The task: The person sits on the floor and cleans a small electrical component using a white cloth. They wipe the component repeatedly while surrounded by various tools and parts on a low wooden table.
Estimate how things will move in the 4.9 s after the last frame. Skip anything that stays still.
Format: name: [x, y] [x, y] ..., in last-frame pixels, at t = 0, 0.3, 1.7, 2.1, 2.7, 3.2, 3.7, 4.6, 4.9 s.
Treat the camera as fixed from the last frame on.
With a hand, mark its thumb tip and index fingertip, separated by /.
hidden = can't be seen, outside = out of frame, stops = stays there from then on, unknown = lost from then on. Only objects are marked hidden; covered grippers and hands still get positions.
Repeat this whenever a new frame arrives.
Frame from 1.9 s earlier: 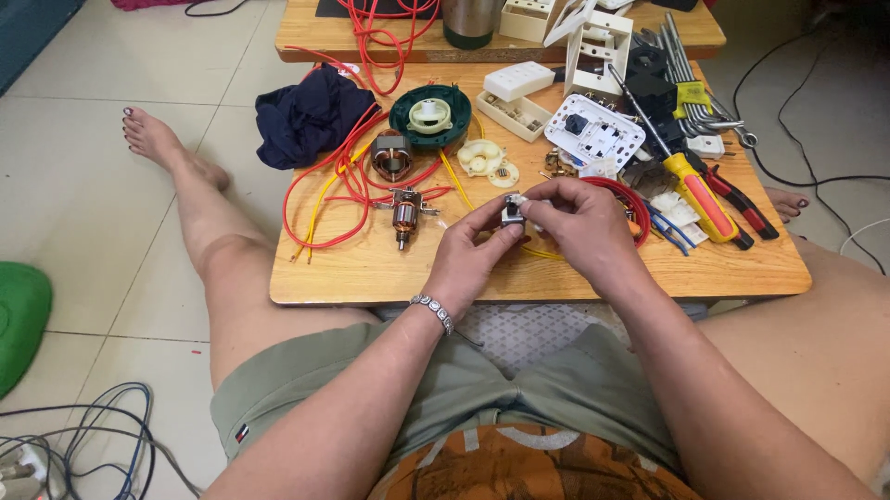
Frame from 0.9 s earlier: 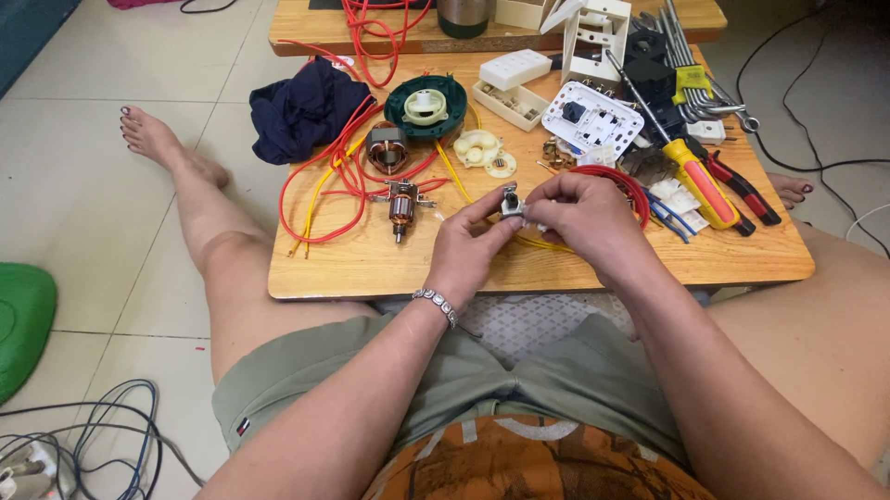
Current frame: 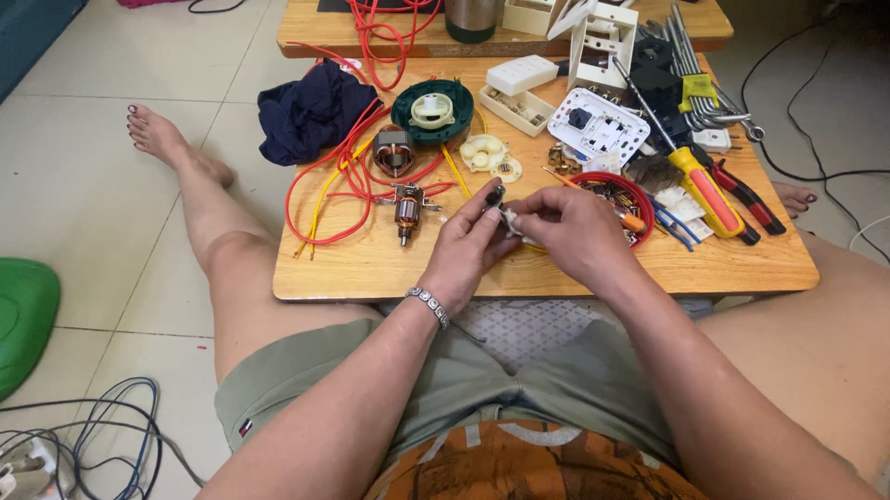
small metal and black motor bracket: [498, 206] [496, 205] [512, 214] [514, 219] [510, 221] [507, 214] [506, 216] [495, 210] [501, 207]
small white cloth: [513, 222] [511, 219] [528, 223] [530, 219] [532, 217] [532, 217] [531, 212] [513, 218] [526, 210]
left hand: [493, 210]/[496, 178] [492, 203]/[499, 175] [499, 215]/[511, 199] [504, 219]/[516, 201] [505, 220]/[515, 201] [510, 217]/[508, 199] [499, 216]/[502, 202] [489, 211]/[499, 205] [498, 209]/[503, 200]
right hand: [520, 227]/[518, 216] [510, 229]/[506, 213] [516, 235]/[518, 219] [519, 227]/[521, 219] [520, 227]/[512, 215] [520, 226]/[519, 219] [512, 219]/[516, 209] [498, 227]/[507, 193] [512, 218]/[516, 209]

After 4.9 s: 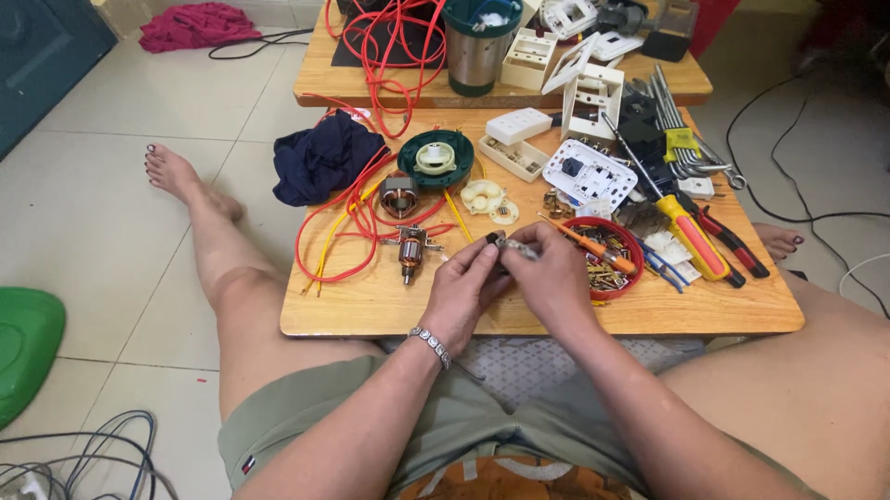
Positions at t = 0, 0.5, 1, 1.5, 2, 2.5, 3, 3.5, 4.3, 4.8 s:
small metal and black motor bracket: [496, 244] [488, 251] [489, 242] [500, 239] [507, 241] [511, 243] [511, 242] [511, 245] [520, 248] [506, 237]
small white cloth: [520, 249] [509, 248] [506, 250] [524, 246] [525, 237] [530, 234] [537, 232] [529, 227] [531, 226] [519, 234]
left hand: [493, 247]/[498, 238] [487, 245]/[488, 223] [504, 262]/[500, 232] [510, 264]/[496, 226] [518, 263]/[506, 229] [517, 260]/[509, 231] [513, 256]/[504, 230] [504, 255]/[504, 231] [517, 262]/[507, 238] [503, 250]/[498, 222]
right hand: [507, 256]/[510, 247] [513, 262]/[510, 239] [511, 253]/[510, 237] [513, 257]/[514, 233] [513, 248]/[524, 224] [526, 245]/[527, 222] [534, 239]/[537, 219] [531, 234]/[530, 217] [529, 228]/[532, 220] [522, 233]/[527, 219]

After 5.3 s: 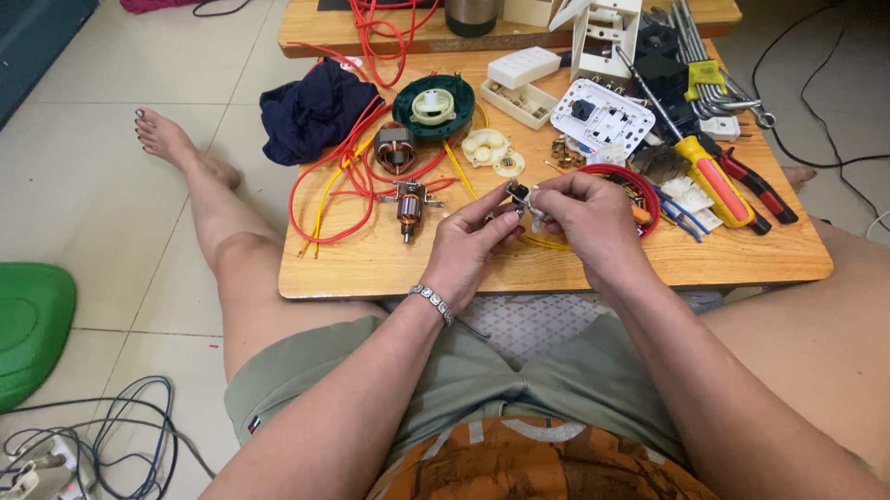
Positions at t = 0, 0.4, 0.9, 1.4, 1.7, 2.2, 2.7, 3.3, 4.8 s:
small metal and black motor bracket: [516, 199] [514, 199] [517, 203] [515, 204] [516, 204] [516, 207] [506, 220] stops
small white cloth: [535, 210] [534, 211] [540, 210] [537, 219] [535, 222] [536, 221] [535, 199] [512, 203] [513, 203]
left hand: [514, 218]/[504, 184] [513, 218]/[503, 186] [502, 209]/[503, 185] [516, 219]/[509, 195] [519, 219]/[511, 197] [520, 223]/[512, 201] [497, 201]/[501, 190] [489, 201]/[496, 186] [479, 194]/[490, 190]
right hand: [532, 201]/[535, 193] [531, 205]/[531, 197] [536, 199]/[541, 193] [533, 206]/[533, 200] [532, 208]/[533, 204] [533, 205]/[533, 202] [536, 190]/[538, 183] [522, 218]/[516, 196] [523, 209]/[523, 203]

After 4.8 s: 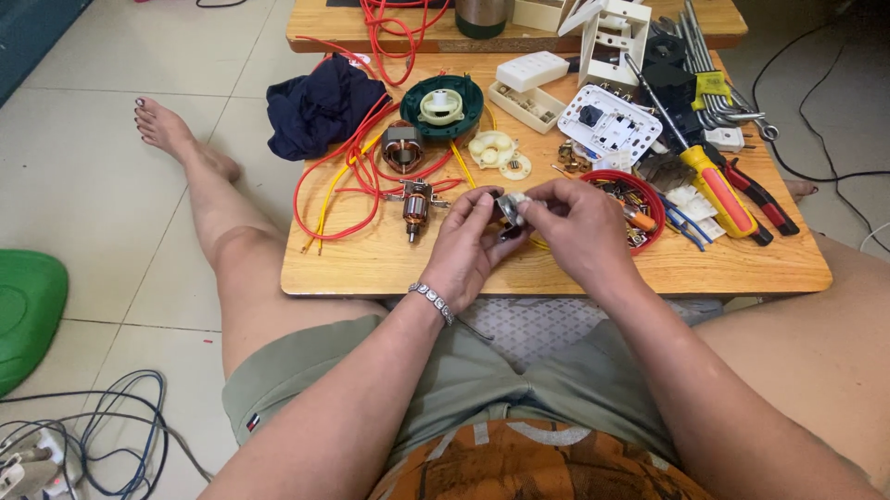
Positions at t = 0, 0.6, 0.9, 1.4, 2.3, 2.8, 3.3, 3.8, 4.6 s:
right hand: [529, 209]/[529, 203] [538, 209]/[529, 203] [526, 208]/[525, 200] [519, 214]/[515, 206] [513, 217]/[513, 208] [518, 223]/[523, 214] [529, 222]/[530, 215] [525, 208]/[525, 200] [515, 215]/[510, 201]

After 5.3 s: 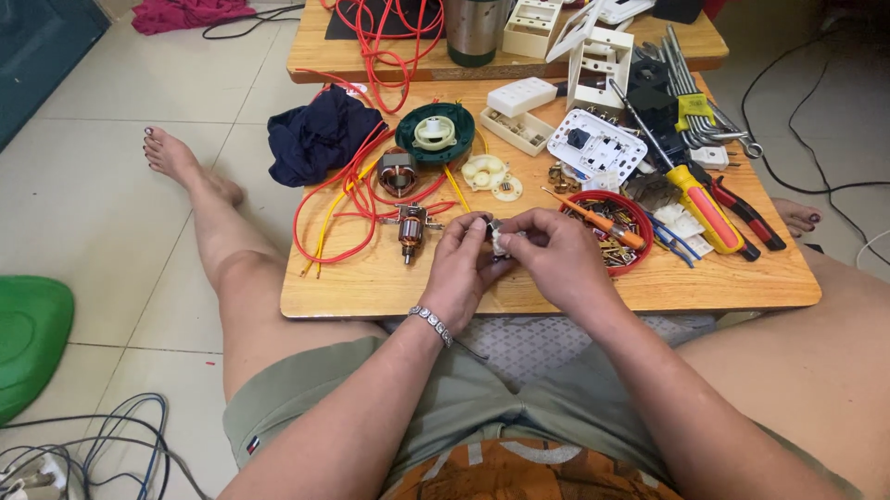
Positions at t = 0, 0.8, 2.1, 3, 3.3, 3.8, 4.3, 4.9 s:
small metal and black motor bracket: [495, 239] [500, 245] [492, 223] [482, 220] [477, 220] [470, 217] [467, 212] [477, 218]
small white cloth: [499, 243] [511, 235] [534, 213] [523, 219] [519, 222] [510, 219] [518, 214] [510, 211]
left hand: [476, 219]/[485, 216] [498, 223]/[492, 216] [467, 216]/[472, 200] [483, 210]/[468, 201] [476, 210]/[463, 203] [487, 204]/[461, 190] [498, 213]/[468, 182] [457, 209]/[473, 204]
right hand: [512, 244]/[506, 233] [521, 236]/[520, 232] [531, 217]/[536, 206] [507, 217]/[511, 211] [500, 223]/[505, 215] [501, 222]/[505, 215] [509, 217]/[516, 213] [520, 206]/[523, 202]

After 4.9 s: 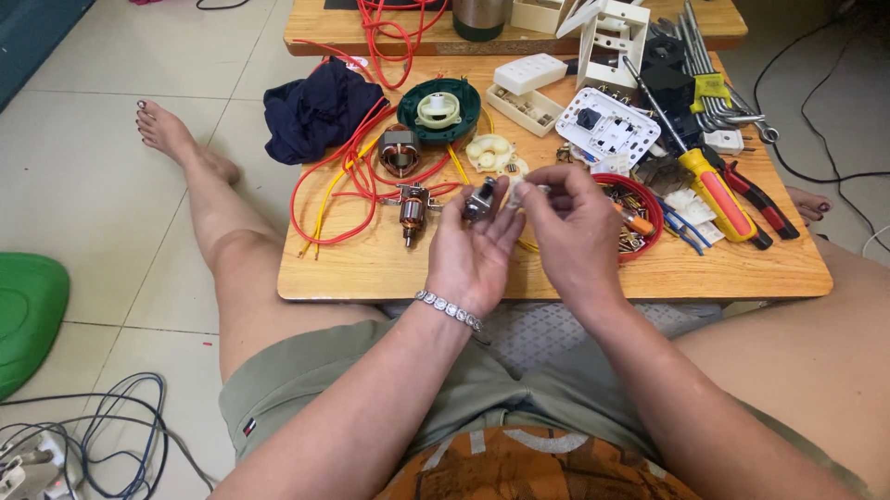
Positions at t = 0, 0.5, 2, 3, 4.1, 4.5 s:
small metal and black motor bracket: [481, 200] [491, 209] [474, 209] [482, 222] [480, 232] [487, 241]
small white cloth: [516, 193] [510, 193] [501, 191] [494, 214] [496, 214] [502, 216]
left hand: [461, 190]/[477, 185] [479, 209]/[500, 210] [446, 172]/[473, 163] [453, 164]/[490, 194] [428, 168]/[459, 214] [441, 172]/[473, 218]
right hand: [527, 187]/[530, 183] [505, 200]/[510, 189] [508, 200]/[510, 179] [490, 220]/[485, 206] [488, 220]/[487, 207] [490, 227]/[483, 217]

